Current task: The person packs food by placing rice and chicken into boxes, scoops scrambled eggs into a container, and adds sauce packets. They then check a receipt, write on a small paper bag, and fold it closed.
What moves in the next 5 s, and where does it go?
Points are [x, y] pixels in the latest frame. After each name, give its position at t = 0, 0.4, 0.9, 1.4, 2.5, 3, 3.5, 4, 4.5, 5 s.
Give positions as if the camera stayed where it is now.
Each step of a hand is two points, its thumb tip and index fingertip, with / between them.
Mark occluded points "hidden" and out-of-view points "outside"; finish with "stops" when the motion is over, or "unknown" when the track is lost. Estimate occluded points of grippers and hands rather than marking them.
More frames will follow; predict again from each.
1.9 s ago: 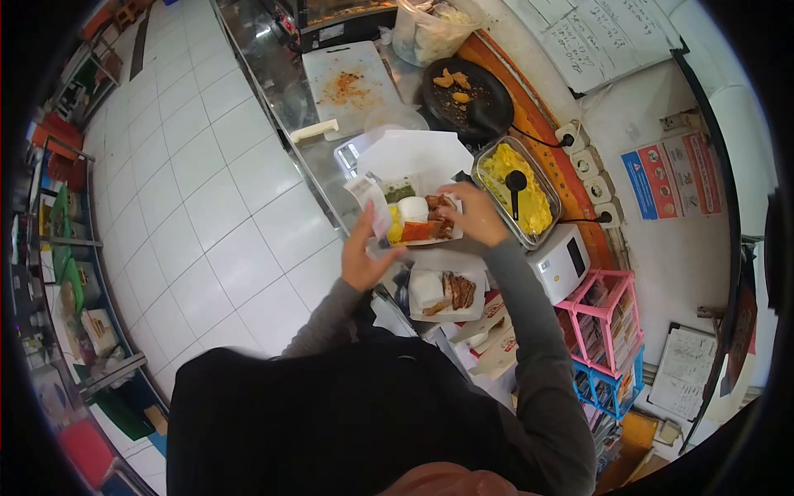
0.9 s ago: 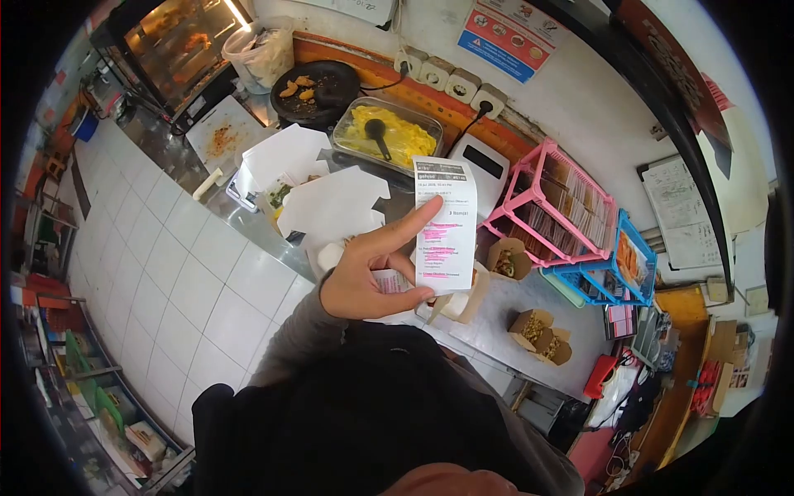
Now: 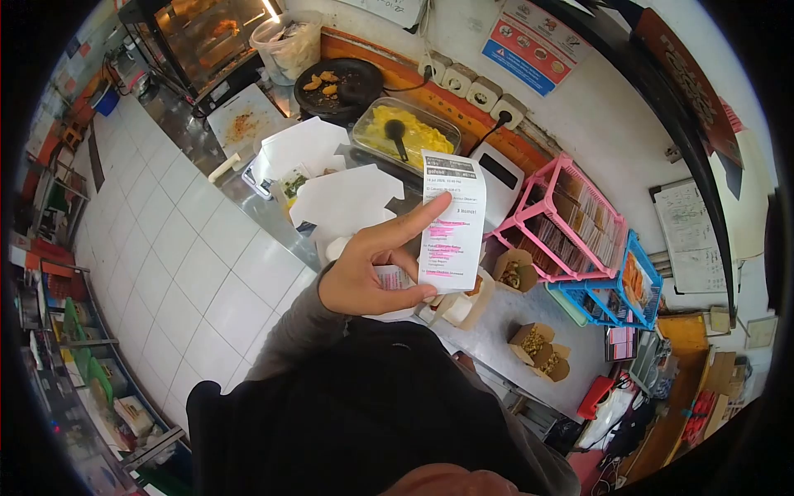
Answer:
long receipt with pink highlights: [452, 222] [436, 223] [351, 223] [348, 255] stops
short receipt with pink highlights: hidden hidden hidden hidden [464, 307] [318, 196] [197, 96] [205, 75] [225, 66] [242, 60]
left hand: [424, 291]/[441, 200] [406, 289]/[420, 200] [334, 240]/[350, 204] [330, 239]/[343, 219] [446, 347]/[433, 263] [286, 227]/[303, 193] [189, 130]/[202, 89] [193, 108]/[208, 69] [211, 98]/[229, 62] [226, 91]/[247, 56]
right hand: [441, 364]/[451, 359] [443, 365]/[450, 361] [435, 345]/[429, 340] [410, 314]/[404, 305] [470, 330]/[488, 277] [346, 225]/[354, 170] [216, 119]/[221, 82] [219, 94]/[227, 63] [236, 85]/[247, 55] [252, 80]/[263, 50]

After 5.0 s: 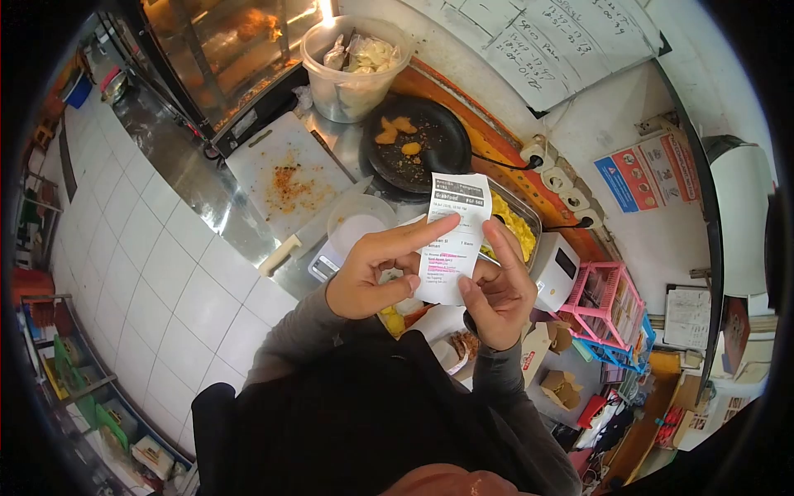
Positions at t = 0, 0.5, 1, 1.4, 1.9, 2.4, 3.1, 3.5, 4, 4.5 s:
short receipt with pink highlights: [453, 239] [493, 276] [523, 334] [582, 378] [521, 366] stops
white takeaway box with rice and chicken: [453, 345] [453, 345] [453, 345] [453, 345] [453, 345] [465, 349] [456, 334] [469, 352] stops
left hand: [410, 283]/[448, 220] [456, 304]/[496, 261] [488, 360]/[528, 324] [549, 411]/[583, 377] [545, 415]/[552, 391] [424, 334]/[410, 318] [405, 316]/[402, 300] [514, 432]/[517, 426] outside [545, 487]/[547, 484]
right hand: [465, 277]/[486, 224] [496, 314]/[525, 270] [518, 366]/[547, 334] [577, 395]/[595, 380] [522, 371]/[529, 360] [485, 394]/[491, 376] [457, 356]/[463, 342] [447, 432]/[447, 423] outside outside

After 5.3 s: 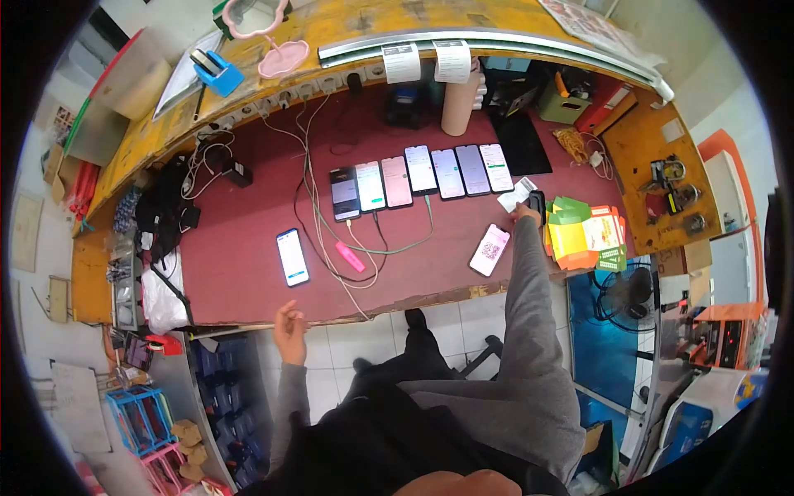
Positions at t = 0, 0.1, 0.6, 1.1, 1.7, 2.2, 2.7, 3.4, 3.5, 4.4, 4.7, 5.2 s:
white receipt without highlights: [516, 195] [515, 193] [380, 232] [185, 484] outside [127, 486] [109, 481] [106, 480] [110, 482] [108, 472] outside hidden
black pen: hidden hidden hidden hidden hidden hidden hidden [127, 344] [124, 364] [124, 442] [138, 468] outside
left hand: [300, 315]/[295, 302] [297, 312]/[292, 301] [328, 295]/[346, 291] [206, 442]/[202, 428] outside/[191, 493] [161, 479]/[160, 475] [132, 473]/[129, 460] [134, 475]/[129, 460] [131, 474]/[128, 459] [124, 460]/[117, 448] [143, 488]/[135, 478] outside
right hand: [518, 203]/[516, 209] [516, 204]/[517, 210] [416, 238]/[407, 239] [242, 438]/[247, 435] [174, 391]/[176, 388] [147, 337]/[144, 329] [145, 344]/[142, 338] [127, 350]/[128, 344] [116, 362]/[119, 361] [128, 449]/[131, 449] [144, 475]/[146, 474] outside

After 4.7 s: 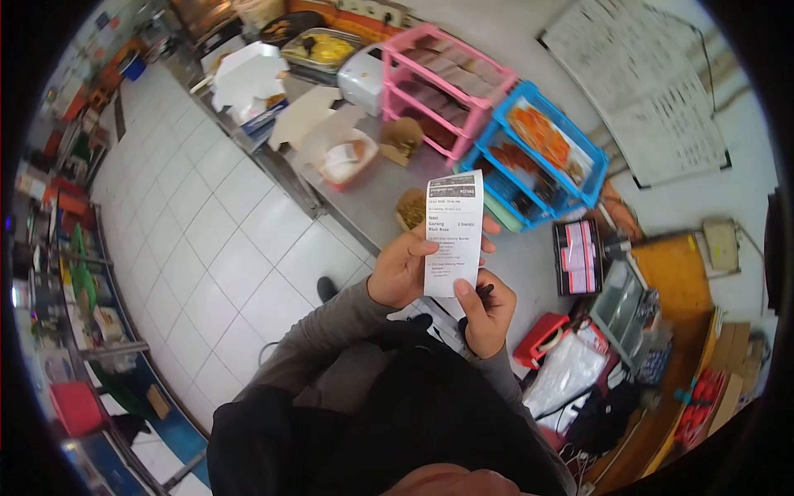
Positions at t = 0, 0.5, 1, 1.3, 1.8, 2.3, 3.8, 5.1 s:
white receipt without highlights: [453, 234] [133, 197] [112, 148] [114, 102] [131, 62] [161, 25] [168, 26] [168, 50]
black pen: [485, 294] [158, 217] [130, 153] [131, 102] [150, 60] [162, 29] [164, 27] [166, 50]
left hand: [437, 242]/[481, 212] [112, 207]/[133, 173] [100, 152]/[109, 130] [104, 103]/[114, 88] [130, 62]/[136, 53] [156, 26]/[165, 18] unknown
right hand: [459, 283]/[455, 289] [147, 224]/[155, 227] [123, 161]/[128, 163] [122, 110]/[128, 112] [145, 65]/[147, 66] [159, 31]/[161, 31] [165, 25]/[171, 22] [168, 47]/[166, 53]

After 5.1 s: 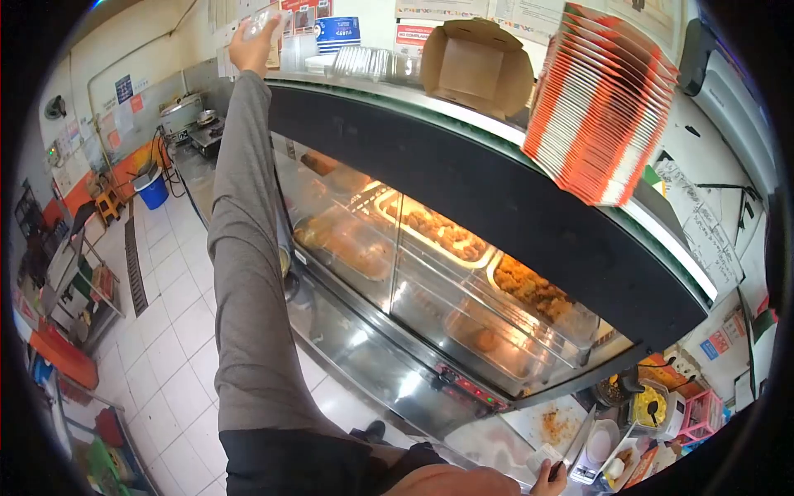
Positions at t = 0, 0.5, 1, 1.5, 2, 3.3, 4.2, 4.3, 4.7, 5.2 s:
white receipt without highlights: [543, 463] [548, 467] [552, 471] [556, 474] outside [648, 447] [652, 438] stops
black pen: [555, 471] [544, 468] [532, 463] [557, 488] outside hidden hidden hidden hidden hidden
small clear plastic cup: [261, 24] [309, 14] [291, 11] [438, 305] outside [643, 440] [647, 430] stops
left hand: [276, 21]/[250, 24] [317, 25]/[295, 15] [303, 10]/[276, 3] [369, 318]/[466, 261] [624, 493]/outside [639, 435]/[648, 433] [642, 425]/[653, 424] stops
right hand: [549, 460]/[546, 473] [521, 459]/[529, 460] [527, 453]/[527, 463] [555, 483]/[569, 478] outside [652, 427]/[651, 416] [658, 431]/[667, 414] [657, 433]/[666, 416] [655, 426]/[661, 417] [650, 421]/[649, 420]

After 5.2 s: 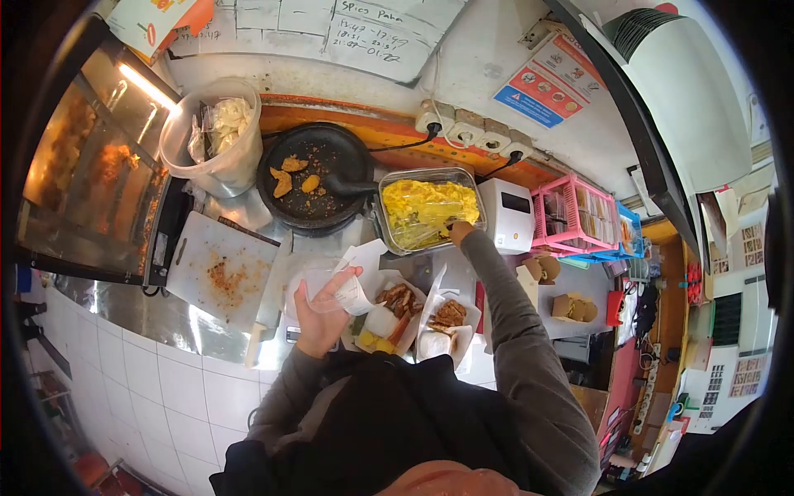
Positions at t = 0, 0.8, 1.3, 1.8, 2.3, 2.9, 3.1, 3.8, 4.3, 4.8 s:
white receipt without highlights: [354, 296] [358, 301] [357, 292] [362, 272] [352, 273] [341, 274] [342, 277] [358, 257] [374, 237] [372, 237]
black pen: hidden [454, 225] hidden hidden hidden hidden hidden [418, 212] [431, 215] hidden
small clear plastic cup: [321, 286] [330, 290] [332, 282] [336, 263] [325, 263] [313, 263] [316, 263] [340, 237] [356, 217] [354, 218]
black serving spoon: [450, 227] [439, 226] [426, 203] [412, 224] [393, 215] [409, 208] [409, 222] [400, 223] stops
left hand: [297, 278]/[355, 269] [301, 279]/[360, 272] [306, 272]/[361, 267] [309, 252]/[364, 246] unknown
right hand: [447, 232]/[451, 230] [444, 229]/[445, 237] [428, 222]/[436, 203] [418, 221]/[422, 223] [396, 218]/[401, 218] [413, 217]/[415, 219] [416, 229]/[416, 222] [408, 216]/[414, 227] [419, 213]/[422, 228] [411, 228]/[409, 218]

